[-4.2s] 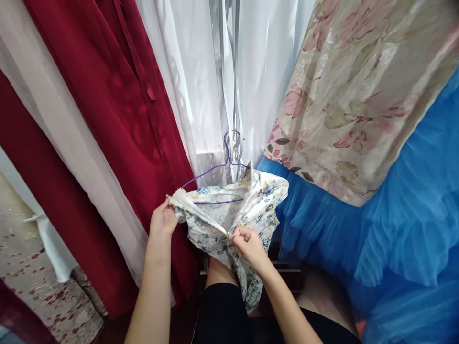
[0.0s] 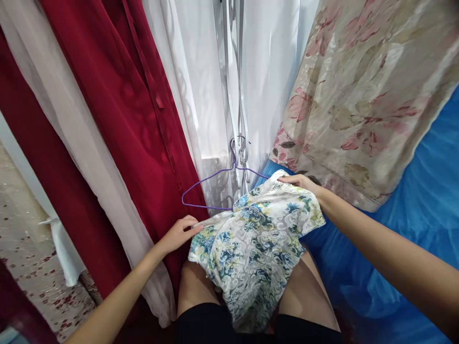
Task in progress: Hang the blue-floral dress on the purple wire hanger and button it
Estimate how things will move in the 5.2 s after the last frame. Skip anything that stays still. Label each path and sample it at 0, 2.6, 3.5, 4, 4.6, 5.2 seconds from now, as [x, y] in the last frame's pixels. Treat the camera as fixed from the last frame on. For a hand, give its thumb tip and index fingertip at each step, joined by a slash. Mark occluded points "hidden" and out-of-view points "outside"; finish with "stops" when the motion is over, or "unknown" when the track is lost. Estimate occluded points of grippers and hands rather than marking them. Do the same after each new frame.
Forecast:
blue-floral white dress: [252, 250] [240, 231] [243, 240] [251, 244] [251, 232] [257, 228]
purple wire hanger: [232, 178] [247, 158] [255, 175] stops
left hand: [204, 226]/[203, 233] [205, 237]/[214, 225] [255, 274]/[247, 251] [221, 260]/[200, 255] [267, 272]/[267, 282] [254, 231]/[253, 225]

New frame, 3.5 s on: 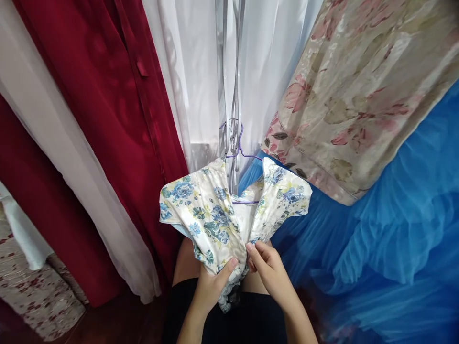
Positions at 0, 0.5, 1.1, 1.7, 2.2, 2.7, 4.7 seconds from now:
blue-floral white dress: [226, 227] [233, 232] [234, 220] [240, 216] [234, 209] [248, 219] [248, 271]
left hand: [235, 260]/[228, 239] [202, 246]/[180, 242] [246, 258]/[245, 267] [237, 220]/[237, 213] [199, 155]/[199, 153] [182, 211]/[183, 207] [194, 239]/[191, 236]
right hand: [246, 244]/[253, 264] [249, 251]/[257, 270] [248, 225]/[247, 238] [248, 182]/[245, 189] [242, 204]/[244, 214] [254, 230]/[249, 239] [293, 251]/[300, 256]

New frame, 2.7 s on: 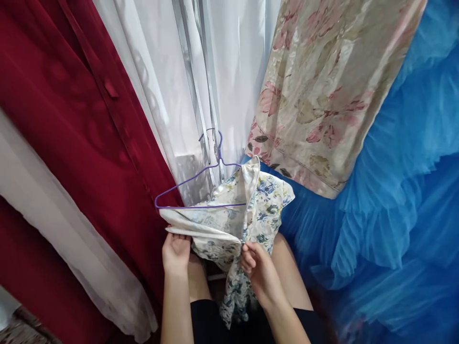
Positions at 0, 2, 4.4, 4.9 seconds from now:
blue-floral white dress: [240, 227] [245, 286] hidden hidden
left hand: [172, 230]/[172, 225] [187, 259]/[182, 256] unknown
right hand: [246, 239]/[243, 249] [286, 256]/[294, 260] outside/[236, 329] [266, 320]/[249, 317]

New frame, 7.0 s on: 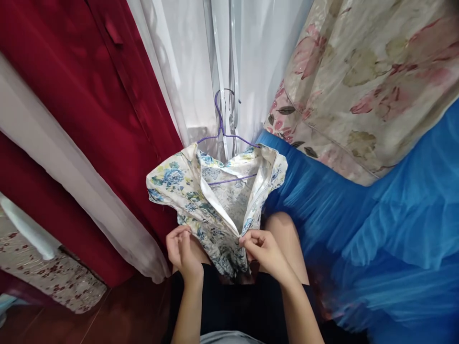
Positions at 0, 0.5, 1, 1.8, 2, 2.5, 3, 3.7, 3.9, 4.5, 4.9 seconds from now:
blue-floral white dress: [219, 210] [222, 201] [219, 199] [225, 214] [228, 212] [223, 195] [244, 213] [285, 268] [267, 238] [230, 213] [227, 204]
left hand: [189, 231]/[187, 230] [241, 242]/[240, 246] [232, 241]/[229, 249] [225, 176]/[232, 168] [230, 161]/[233, 163] [135, 158]/[135, 160] [205, 202]/[210, 204] [254, 274]/[245, 266] [233, 232]/[224, 233] [186, 201]/[178, 213] [158, 164]/[161, 168]
right hand: [241, 239]/[245, 251] [238, 244]/[242, 250] [232, 197]/[234, 208] [235, 178]/[239, 186] [232, 170]/[240, 180] [226, 222]/[235, 231] [249, 227]/[253, 227] [301, 241]/[296, 245] [307, 194]/[303, 193] [253, 153]/[251, 156] [257, 156]/[261, 159]

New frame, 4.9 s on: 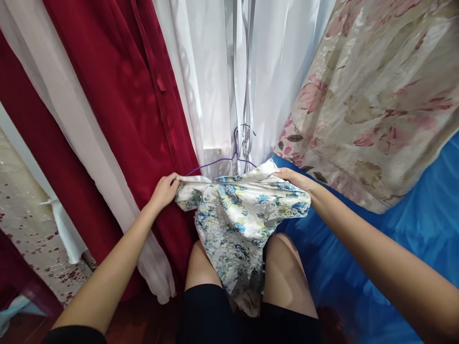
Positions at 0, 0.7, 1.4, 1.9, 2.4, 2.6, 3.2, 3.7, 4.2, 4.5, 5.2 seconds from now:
blue-floral white dress: [240, 222] [248, 213] [161, 283] [240, 218] [247, 233] [249, 229] [248, 215] [254, 208] [254, 205] [262, 221] [259, 209]
purple wire hanger: [234, 164] [236, 161] [195, 206] [266, 148] [257, 172] stops
left hand: [180, 180]/[182, 184] [210, 169]/[210, 167] [230, 163]/[234, 183] [210, 197]/[215, 191] [230, 237]/[223, 231] [234, 240]/[225, 233] [253, 273]/[236, 261] [255, 271]/[254, 273] [264, 282]/[262, 284] [253, 194]/[252, 183] [195, 189]/[194, 193]
right hand: [270, 178]/[274, 181] [300, 167]/[286, 173] [250, 232]/[243, 192] [299, 192]/[305, 164] [305, 215]/[309, 191] [268, 248]/[265, 259] [261, 258]/[257, 268] [258, 228]/[253, 239] [263, 169]/[249, 180] [266, 188]/[257, 198] [254, 222]/[252, 233]

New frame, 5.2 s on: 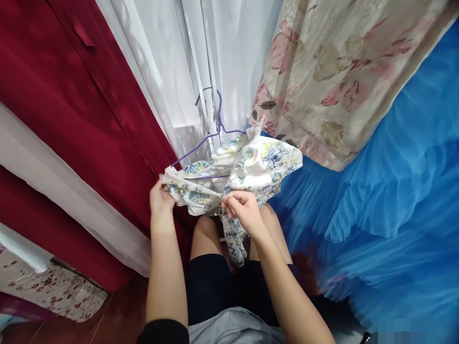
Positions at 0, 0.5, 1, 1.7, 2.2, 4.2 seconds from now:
blue-floral white dress: [233, 183] [255, 194] [262, 208] [253, 252] [227, 213] [230, 199]
left hand: [165, 173]/[164, 177] [215, 210]/[219, 215] [235, 216]/[237, 223] [222, 249]/[219, 244] [170, 192]/[177, 191] [155, 179]/[162, 179]
right hand: [227, 197]/[226, 208] [279, 209]/[272, 207] unknown

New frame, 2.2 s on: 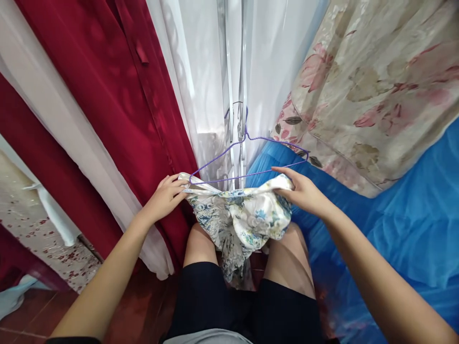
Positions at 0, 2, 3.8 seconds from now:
blue-floral white dress: [240, 222] [245, 208] hidden
left hand: [188, 192]/[194, 192] [178, 178]/[183, 179] unknown
right hand: [275, 190]/[270, 171] [313, 172]/[287, 179] [258, 275]/[243, 278]

